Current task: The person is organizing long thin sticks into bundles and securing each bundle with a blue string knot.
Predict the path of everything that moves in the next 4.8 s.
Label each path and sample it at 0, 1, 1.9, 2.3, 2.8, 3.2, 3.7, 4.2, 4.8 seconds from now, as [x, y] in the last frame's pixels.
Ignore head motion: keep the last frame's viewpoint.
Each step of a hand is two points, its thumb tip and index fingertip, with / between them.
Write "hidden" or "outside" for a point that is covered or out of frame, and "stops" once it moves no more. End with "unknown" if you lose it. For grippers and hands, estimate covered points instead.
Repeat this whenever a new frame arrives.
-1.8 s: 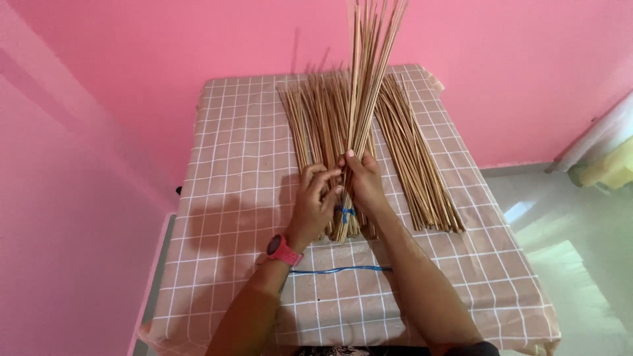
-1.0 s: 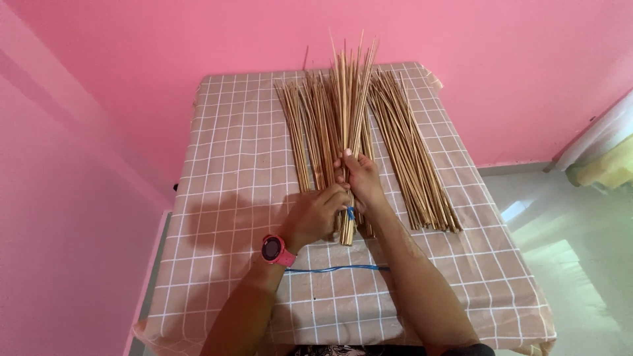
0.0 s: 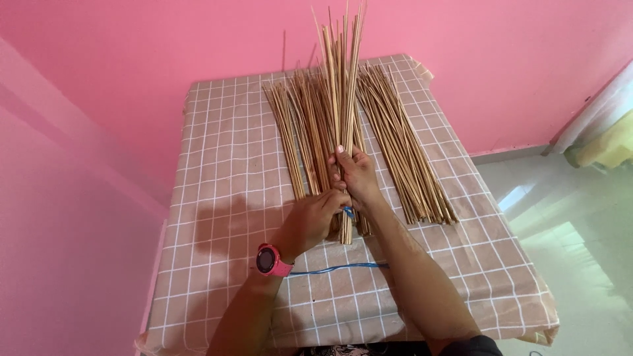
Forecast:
bundle of thin brown sticks: [344, 127] [345, 118] [344, 119] [342, 119] [352, 118] [351, 117] [351, 116] [354, 116] [348, 117]
left hand: [342, 209]/[346, 203] [335, 209]/[337, 205] [333, 202]/[336, 200] [329, 208]/[334, 205] [336, 201]/[336, 202] [336, 209]/[339, 203] [335, 211]/[331, 206] [321, 188]/[322, 192] [332, 207]/[331, 202]
right hand: [339, 145]/[336, 159] [340, 145]/[335, 157] [341, 145]/[336, 151] [336, 147]/[332, 158] [344, 143]/[335, 128] [342, 145]/[336, 129] [342, 146]/[335, 132] [351, 142]/[338, 128] [343, 145]/[332, 130]

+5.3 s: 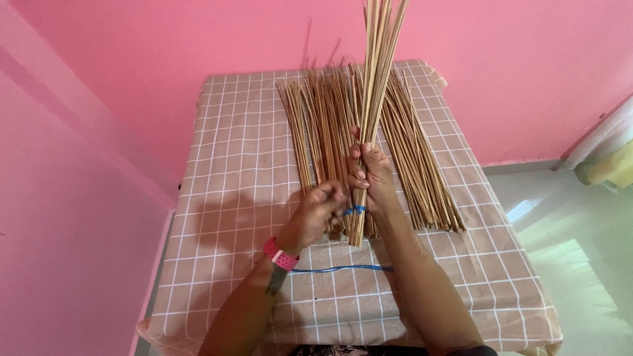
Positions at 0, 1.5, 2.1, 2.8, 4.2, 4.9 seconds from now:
bundle of thin brown sticks: [371, 117] [369, 115] [377, 115] [361, 125] [370, 123] [382, 120]
blue string: [355, 210] [347, 206] [340, 203] [335, 211] [349, 206] [285, 186]
left hand: [344, 198]/[339, 200] [343, 199]/[340, 197] [332, 186]/[335, 195] [332, 205]/[329, 200] [345, 204]/[344, 199] [275, 164]/[281, 166]
right hand: [369, 143]/[353, 129] [356, 146]/[351, 130] [360, 147]/[358, 127] [347, 151]/[343, 133] [364, 146]/[353, 134] [373, 132]/[363, 128]

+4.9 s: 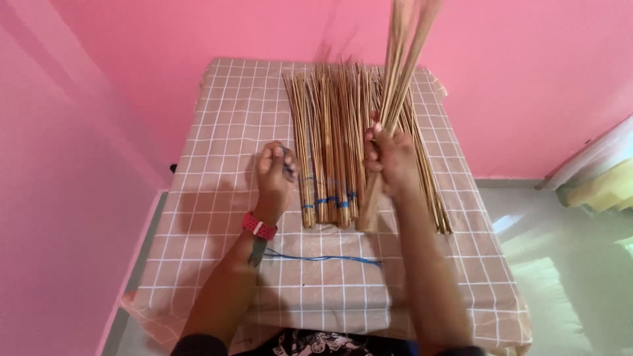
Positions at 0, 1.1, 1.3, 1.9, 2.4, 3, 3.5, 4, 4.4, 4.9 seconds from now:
bundle of thin brown sticks: [391, 114] [430, 159] [432, 156] hidden hidden hidden hidden hidden hidden hidden
blue string: [289, 170] [286, 176] [291, 176] [307, 164] [294, 178] [312, 187] [345, 229] [336, 246] [356, 261] [460, 123]
left hand: [281, 147]/[286, 151] [284, 144]/[284, 147] [291, 147]/[288, 146] [306, 156]/[305, 150] [275, 144]/[270, 147] [282, 146]/[283, 141] [329, 226]/[347, 223] [282, 216]/[298, 222] [284, 231]/[291, 232] [292, 269]/[295, 254]
right hand: [381, 125]/[372, 120] [427, 155]/[440, 157] [414, 152]/[439, 149] [308, 165]/[305, 173] [313, 213]/[310, 219] [342, 232]/[334, 234] [340, 237]/[332, 241] [389, 278]/[379, 272] [427, 293]/[419, 296] [491, 132]/[482, 135]

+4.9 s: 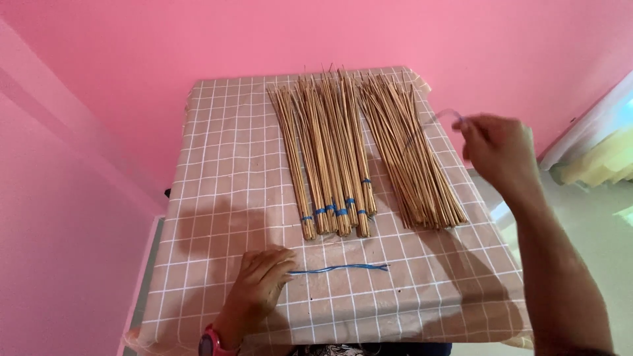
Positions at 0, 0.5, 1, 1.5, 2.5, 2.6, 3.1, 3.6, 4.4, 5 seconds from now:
blue string: [435, 118] [285, 246] [315, 249] [330, 268] stops
slim stick bundle with blue tie: [294, 160] [294, 160] [294, 160] [294, 160] [325, 134] [342, 129] [340, 132] [339, 130] [349, 126] [342, 122]
left hand: [292, 282]/[293, 266] [301, 256]/[277, 221] [254, 261]/[257, 251] [269, 235]/[271, 226] [324, 177]/[324, 170] [326, 182]/[329, 175] [342, 209]/[344, 205] [346, 213]/[347, 206] [350, 207]/[349, 201] [344, 210]/[348, 207]
right hand: [464, 124]/[457, 127] [300, 247]/[293, 252] [380, 257]/[365, 246] [391, 220]/[387, 223] [327, 157]/[323, 159] [340, 147]/[334, 155] [341, 147]/[336, 155] [337, 150]/[334, 160] [347, 144]/[340, 148] [339, 149]/[334, 147]

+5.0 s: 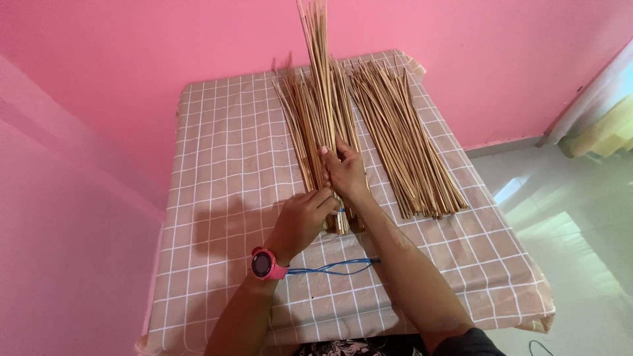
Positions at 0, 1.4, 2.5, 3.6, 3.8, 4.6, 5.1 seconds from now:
slim stick bundle with blue tie: [325, 119] [334, 113] [336, 111] [338, 111] [335, 111] [345, 110] [336, 110]
left hand: [331, 211]/[334, 207] [329, 209]/[331, 207] [330, 208]/[335, 206] [331, 203]/[331, 194] [331, 207]/[333, 202] [310, 188]/[305, 187] [328, 208]/[329, 206]
right hand: [323, 148]/[319, 146] [326, 144]/[335, 123] [331, 141]/[342, 120] [332, 142]/[347, 116] [327, 145]/[342, 121] [341, 135]/[337, 119] [329, 142]/[335, 117]

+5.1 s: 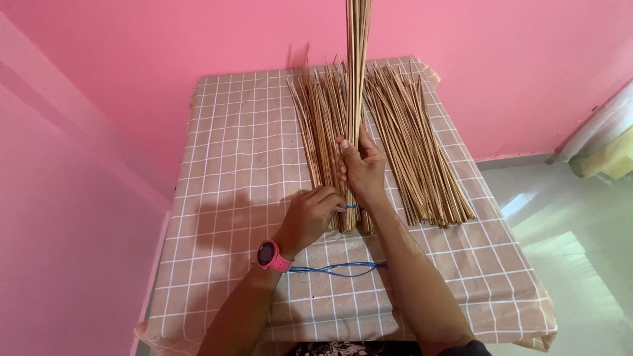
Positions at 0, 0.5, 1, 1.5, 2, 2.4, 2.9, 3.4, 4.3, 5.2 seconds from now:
slim stick bundle with blue tie: [354, 111] [356, 112] [360, 112] [357, 110] [363, 110] [358, 111] [358, 112] [380, 108] [373, 109] [357, 112]
left hand: [340, 208]/[341, 205] [341, 205]/[336, 207] [343, 208]/[343, 201] [340, 208]/[335, 204] [334, 197]/[333, 202] [344, 209]/[342, 200] [335, 195]/[333, 197] [339, 201]/[336, 201] [329, 189]/[335, 194] [332, 202]/[331, 199]
right hand: [345, 142]/[352, 118] [349, 140]/[356, 114] [347, 141]/[362, 114] [348, 140]/[357, 114] [358, 135]/[356, 117] [352, 138]/[351, 118] [351, 137]/[349, 119] [360, 135]/[369, 115] [358, 137]/[360, 120] [346, 139]/[352, 117]

